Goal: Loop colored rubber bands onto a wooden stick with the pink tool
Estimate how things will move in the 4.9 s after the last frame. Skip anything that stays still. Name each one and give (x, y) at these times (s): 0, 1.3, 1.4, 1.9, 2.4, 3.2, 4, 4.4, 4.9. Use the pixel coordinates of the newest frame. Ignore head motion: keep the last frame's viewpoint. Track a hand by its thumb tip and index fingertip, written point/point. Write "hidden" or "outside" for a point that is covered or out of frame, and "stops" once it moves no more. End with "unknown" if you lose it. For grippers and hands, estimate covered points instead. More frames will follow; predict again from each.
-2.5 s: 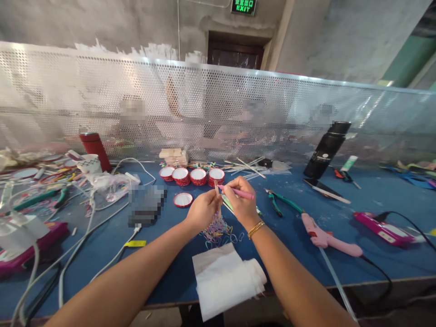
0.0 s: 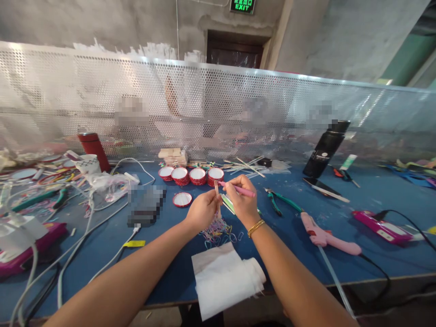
right hand: (228, 183)/(228, 188) (227, 182)/(228, 188) (227, 183)/(228, 188) (227, 183)/(228, 188) (227, 183)/(229, 188) (226, 185)/(227, 190) (225, 185)/(227, 190) (227, 181)/(226, 182) (215, 193)/(220, 185)

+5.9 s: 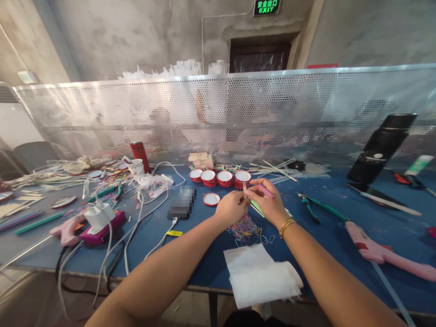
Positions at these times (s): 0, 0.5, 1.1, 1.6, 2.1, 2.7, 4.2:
left hand: (250, 200)/(248, 207) (250, 199)/(246, 205) (250, 195)/(247, 203) (246, 190)/(244, 197) (248, 190)/(248, 198) (248, 192)/(246, 201) (248, 194)/(246, 202)
right hand: (244, 191)/(251, 185) (248, 190)/(254, 184) (246, 189)/(252, 184) (267, 176)/(254, 178) (254, 185)/(256, 190) stops

